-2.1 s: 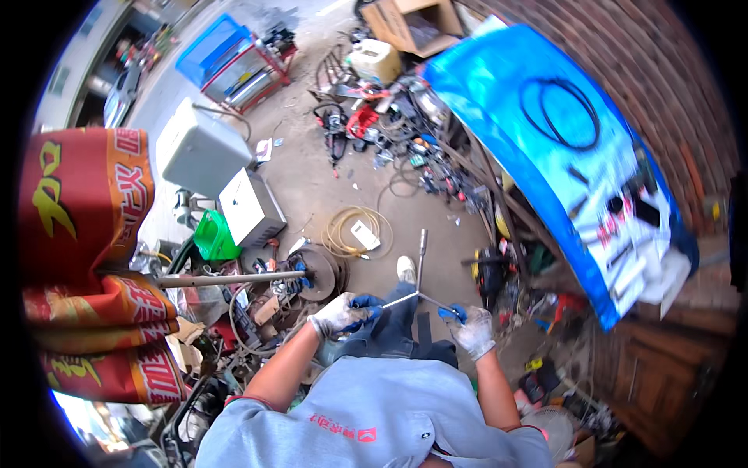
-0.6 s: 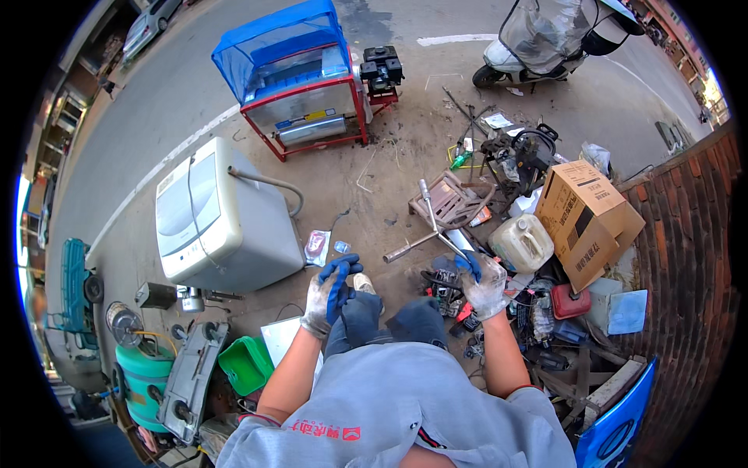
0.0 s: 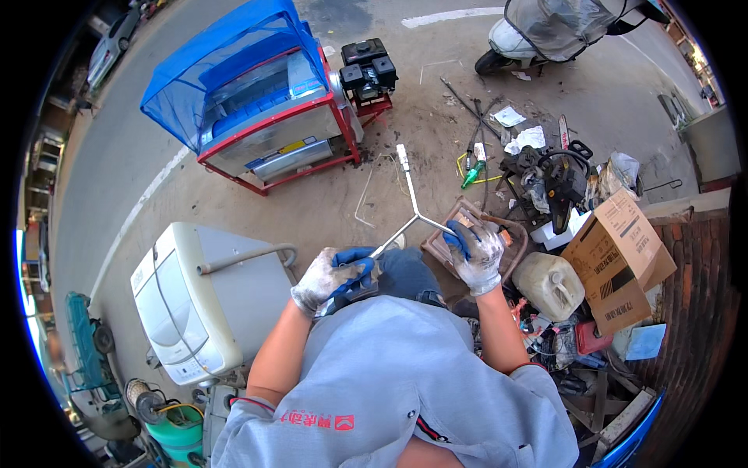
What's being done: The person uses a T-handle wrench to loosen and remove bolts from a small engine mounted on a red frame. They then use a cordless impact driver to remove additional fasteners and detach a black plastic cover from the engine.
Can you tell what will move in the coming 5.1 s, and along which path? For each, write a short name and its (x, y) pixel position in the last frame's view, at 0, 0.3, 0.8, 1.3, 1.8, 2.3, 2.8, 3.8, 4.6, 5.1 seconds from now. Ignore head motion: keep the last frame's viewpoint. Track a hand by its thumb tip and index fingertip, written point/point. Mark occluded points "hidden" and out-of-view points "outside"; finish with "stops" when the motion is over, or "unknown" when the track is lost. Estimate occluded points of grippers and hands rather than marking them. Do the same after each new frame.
Y-shaped metal socket wrench: (417, 215) (406, 128) (392, 67) (403, 89) (383, 100) (377, 92) (376, 92) (375, 93) (395, 115) (398, 117)
black spark plug cap: hidden hidden hidden (367, 77) (367, 77) (367, 77) (367, 77) (367, 77) (371, 99) (370, 94)
left hand: (366, 266)/(378, 257) (366, 155)/(373, 158) (360, 79)/(368, 90) (366, 87)/(372, 91) (366, 95)/(369, 99) (368, 85)/(367, 85) (370, 80)/(367, 81) (373, 79)/(367, 79) (377, 95)/(380, 100) (371, 91)/(376, 93)
right hand: (451, 243)/(455, 223) (435, 148)/(435, 135) (425, 79)/(425, 74) (411, 96)/(408, 105) (399, 111)/(395, 106) (389, 107)/(386, 104) (385, 107)/(388, 107) (382, 111)/(383, 111) (400, 116)/(400, 114) (403, 118)/(405, 115)

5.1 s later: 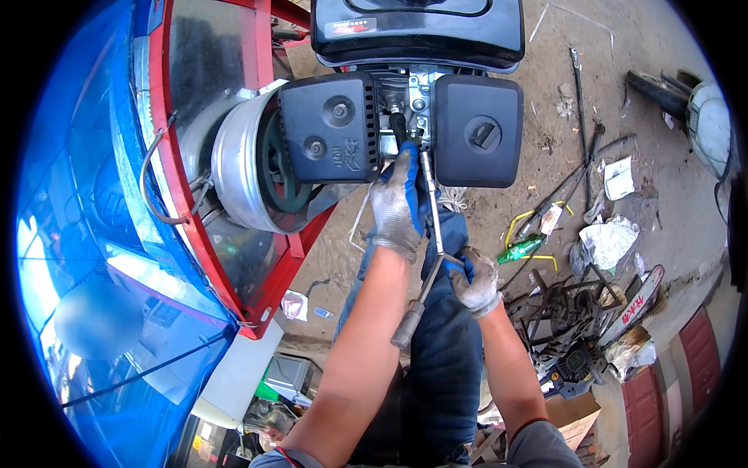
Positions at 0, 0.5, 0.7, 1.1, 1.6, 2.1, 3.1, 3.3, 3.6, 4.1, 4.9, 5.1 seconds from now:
Y-shaped metal socket wrench: (441, 254) (442, 248) (447, 251) (419, 211) (407, 168) (403, 163) stops
black spark plug cap: (399, 126) (399, 128) (393, 160) (387, 169) hidden hidden hidden hidden hidden hidden hidden hidden
left hand: (401, 150)/(415, 155) (414, 157)/(415, 166) (393, 180)/(417, 188) (393, 189)/(412, 194) (316, 233)/(336, 217) (388, 233)/(369, 203) (357, 184)/(358, 176) (379, 181)/(383, 173) (428, 189)/(445, 186) (448, 194)/(473, 201) (343, 197)/(355, 194) (357, 188)/(367, 186)
right hand: (449, 271)/(458, 258) (452, 269)/(459, 253) (454, 268)/(461, 253) (440, 227)/(450, 215) (425, 185)/(429, 166) (406, 177)/(413, 169) (471, 198)/(462, 198) (456, 210)/(441, 205) (335, 205)/(330, 210) (341, 217)/(332, 211) (471, 183)/(456, 176) (464, 205)/(454, 192)

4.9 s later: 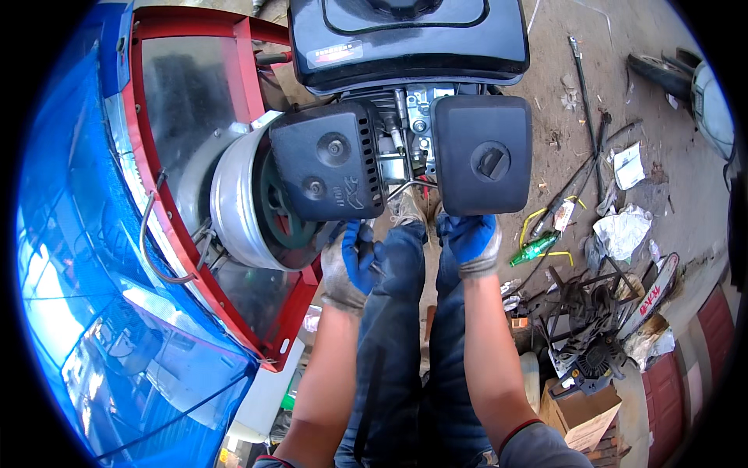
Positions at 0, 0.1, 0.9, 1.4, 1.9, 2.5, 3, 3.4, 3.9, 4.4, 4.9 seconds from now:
Y-shaped metal socket wrench: (413, 181) (410, 182) (416, 186) (391, 185) (406, 187) (409, 182) (397, 187) (405, 190) (405, 192) (420, 187) (404, 192)
small metal bolt: hidden hidden (472, 303) (381, 322) hidden hidden (394, 299) hidden hidden hidden (407, 318)
left hand: (352, 222)/(364, 217) (365, 208)/(375, 205) (444, 231)/(468, 241) (371, 241)/(413, 239) (355, 215)/(359, 213) (445, 213)/(459, 208) (397, 225)/(420, 227) (354, 239)/(342, 225) (443, 228)/(450, 225) (464, 257)/(460, 233) (417, 271)/(421, 248)
right hand: (481, 196)/(466, 190) (475, 223)/(464, 210) (552, 244)/(527, 237) (427, 199)/(416, 195) (496, 223)/(480, 214) (377, 278)/(379, 256) (430, 202)/(409, 204) (470, 214)/(456, 203) (365, 278)/(376, 246) (454, 224)/(432, 216) (422, 198)/(405, 198)

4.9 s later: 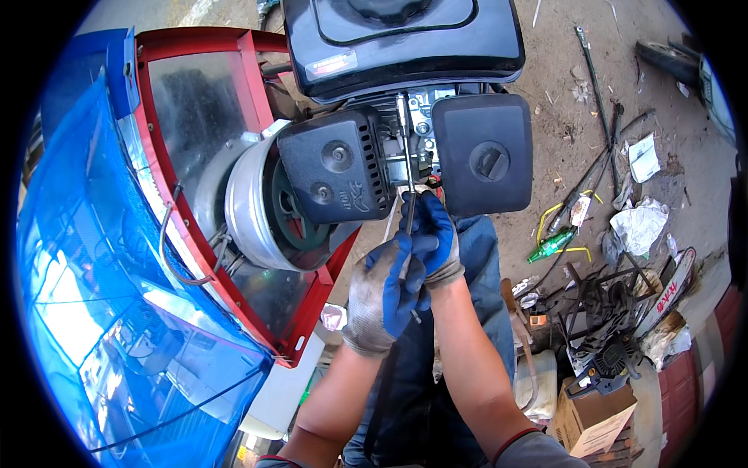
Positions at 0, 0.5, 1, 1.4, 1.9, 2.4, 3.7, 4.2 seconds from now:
Y-shaped metal socket wrench: (413, 193) (424, 195) (424, 196) (421, 194) (415, 194) (428, 191) stops
left hand: (423, 270)/(428, 248) (373, 246)/(385, 231) (376, 260)/(376, 233) (378, 257)/(372, 234) (373, 227)/(364, 219) (461, 222)/(469, 214) (397, 216)/(392, 205) (497, 222)/(507, 224)
right hand: (432, 198)/(415, 198) (457, 205)/(451, 195) (457, 208)/(451, 196) (452, 205)/(442, 191) (456, 219)/(444, 203) (396, 252)/(408, 221) (472, 242)/(472, 226) (546, 256)/(528, 238)

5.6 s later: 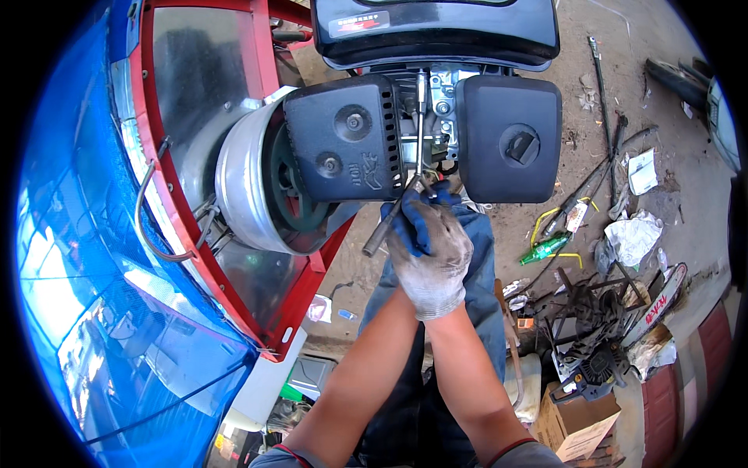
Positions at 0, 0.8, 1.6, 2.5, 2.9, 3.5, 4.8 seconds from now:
Y-shaped metal socket wrench: (418, 175) (406, 174) (432, 174) (435, 175) (403, 174) (430, 174) (423, 178)
left hand: (444, 208)/(451, 199) (395, 234)/(430, 239) (392, 206)/(387, 198) (455, 216)/(463, 248) (391, 224)/(380, 252) (381, 222)/(399, 229) (397, 237)/(422, 248)
right hand: (402, 226)/(415, 201) (454, 187)/(438, 179) (495, 211)/(483, 198) (537, 254)/(502, 251) (440, 184)/(420, 177) (494, 187)/(483, 178) (447, 191)/(433, 185)

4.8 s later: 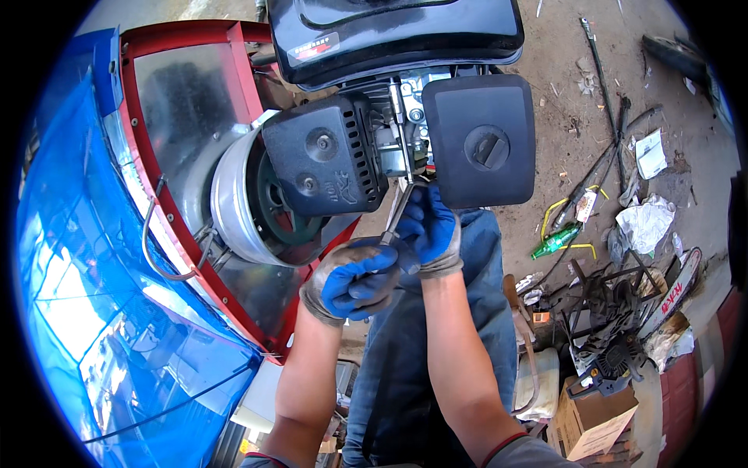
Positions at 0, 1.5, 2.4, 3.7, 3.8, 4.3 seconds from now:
left hand: (383, 245)/(409, 254) (374, 217)/(376, 210) (410, 212)/(431, 215) (414, 204)/(419, 187) (401, 196)/(426, 186) (394, 191)/(424, 188)
right hand: (439, 194)/(424, 188) (419, 204)/(413, 193) (471, 223)/(443, 224) (450, 210)/(449, 196) (479, 208)/(473, 196) (489, 204)/(466, 191)

